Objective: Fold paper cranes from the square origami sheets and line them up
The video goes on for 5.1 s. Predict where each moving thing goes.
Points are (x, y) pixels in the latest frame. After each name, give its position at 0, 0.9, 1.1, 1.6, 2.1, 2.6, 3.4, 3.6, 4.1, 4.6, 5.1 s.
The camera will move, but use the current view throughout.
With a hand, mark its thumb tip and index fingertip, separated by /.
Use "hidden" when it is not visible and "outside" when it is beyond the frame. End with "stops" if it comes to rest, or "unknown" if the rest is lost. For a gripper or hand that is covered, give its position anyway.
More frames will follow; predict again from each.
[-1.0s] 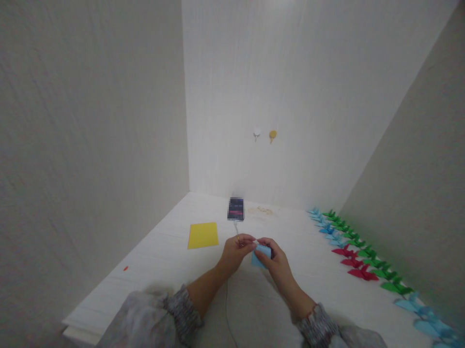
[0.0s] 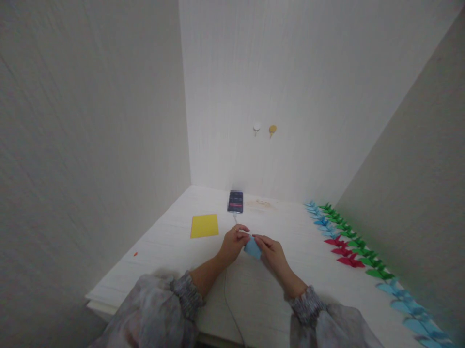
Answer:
light blue origami paper: (252, 247) (253, 250) (254, 253) (258, 255) (256, 250) (255, 252) (256, 253) (257, 257) (255, 251) (254, 247) (261, 246)
left hand: (252, 238)/(249, 232) (254, 243)/(245, 230) (255, 247)/(245, 231) (258, 254)/(251, 236) (256, 246)/(250, 236) (258, 246)/(250, 237) (259, 259)/(252, 240) (259, 263)/(253, 242) (258, 256)/(251, 238) (257, 248)/(250, 234) (255, 246)/(260, 239)
right hand: (257, 239)/(251, 237) (258, 242)/(255, 237) (257, 242)/(254, 242) (258, 242)/(258, 246) (258, 242)/(257, 247) (256, 244)/(255, 246) (258, 244)/(256, 248) (256, 244)/(255, 248) (256, 243)/(257, 250) (261, 242)/(261, 247) (265, 237)/(265, 243)

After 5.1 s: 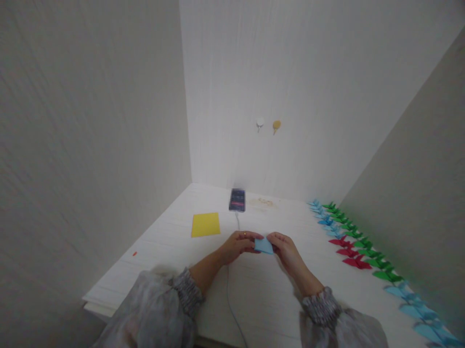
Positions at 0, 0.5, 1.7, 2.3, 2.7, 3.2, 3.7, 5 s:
light blue origami paper: (264, 246) (264, 246) (258, 236) stops
left hand: (257, 245)/(263, 239) (256, 248)/(263, 238) (256, 239)/(254, 235) (256, 238)/(253, 235) (257, 240)/(254, 236) (256, 244)/(258, 240) (260, 245)/(253, 236) (259, 245)/(254, 235)

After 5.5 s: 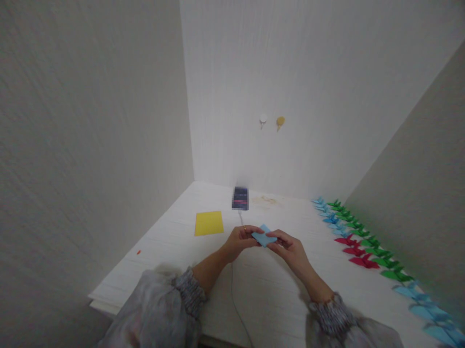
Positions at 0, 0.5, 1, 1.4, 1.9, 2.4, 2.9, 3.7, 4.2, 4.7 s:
left hand: (261, 243)/(263, 232) (264, 249)/(266, 234) (261, 242)/(254, 239) (265, 250)/(260, 240) (262, 239)/(255, 239) (260, 235)/(254, 236) (260, 235)/(250, 237) (260, 234)/(249, 235) (258, 231)/(248, 233) (253, 223)/(253, 227)
right hand: (268, 245)/(266, 237) (269, 242)/(266, 240) (270, 244)/(270, 242) (271, 246)/(270, 247) (268, 242)/(269, 244) (268, 240)/(270, 242) (268, 239)/(270, 242) (268, 239)/(275, 235) (269, 238)/(276, 235) (273, 236)/(279, 233)

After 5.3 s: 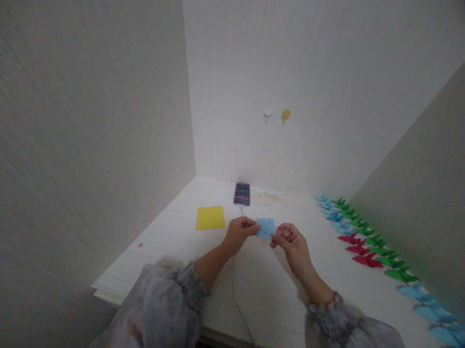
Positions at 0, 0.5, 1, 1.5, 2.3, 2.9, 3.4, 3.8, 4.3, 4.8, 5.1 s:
light blue origami paper: (266, 228) (266, 229) (263, 231) (262, 232) (260, 243) (265, 241) (267, 248) (266, 236) (265, 238) (267, 240) (268, 240)
left hand: (259, 227)/(256, 227) (260, 228)/(253, 219) (264, 231)/(253, 215) (261, 228)/(254, 216) (264, 238)/(262, 222) (267, 245)/(258, 230) (266, 250)/(260, 233) (263, 238)/(262, 231) (263, 239)/(268, 232) (264, 243)/(269, 233) (267, 244)/(272, 235)
right hand: (274, 233)/(280, 230) (274, 234)/(280, 230) (271, 235)/(277, 230) (272, 235)/(278, 229) (270, 247)/(266, 244) (274, 233)/(275, 227) (268, 239)/(271, 245) (271, 240)/(268, 229) (268, 249)/(265, 240) (272, 238)/(271, 244) (271, 236)/(275, 243)

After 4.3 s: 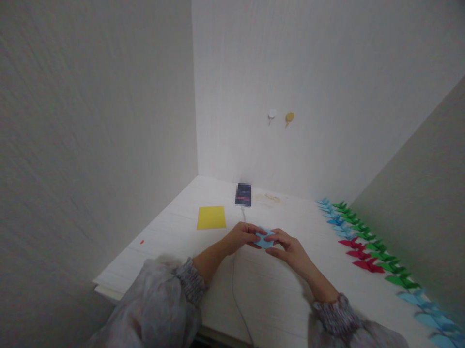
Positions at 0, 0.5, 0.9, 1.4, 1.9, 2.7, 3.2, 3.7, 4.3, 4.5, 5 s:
right hand: (267, 250)/(264, 241) (271, 239)/(270, 245) (271, 237)/(274, 244) (271, 237)/(275, 244) (272, 235)/(279, 233) (271, 238)/(278, 236) (268, 238)/(271, 239) (272, 236)/(276, 232) (274, 237)/(279, 230) (268, 239)/(274, 232) (272, 240)/(275, 228)

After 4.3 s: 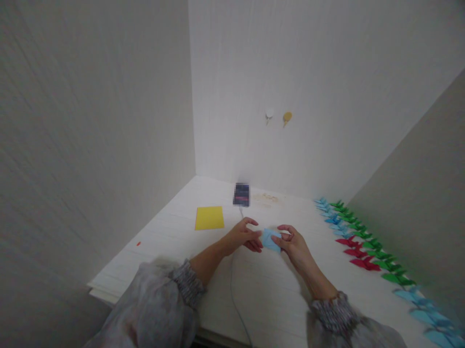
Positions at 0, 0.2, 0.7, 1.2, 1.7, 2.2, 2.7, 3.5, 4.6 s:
light blue origami paper: (271, 239) (265, 244) (264, 237) (263, 244) (258, 256) (260, 259) stops
left hand: (262, 236)/(258, 227) (265, 248)/(259, 229) (264, 243)/(255, 225) (263, 241)/(261, 235) (255, 250)/(257, 246) (253, 251)/(256, 250) (254, 253)/(257, 255) (253, 258)/(256, 258) unknown
right hand: (273, 236)/(278, 230) (267, 239)/(273, 232) (270, 240)/(274, 228) (266, 241)/(268, 240) (264, 250)/(264, 251) (267, 252)/(264, 256) (268, 255)/(263, 257) (270, 263)/(260, 258) (262, 256)/(260, 253)

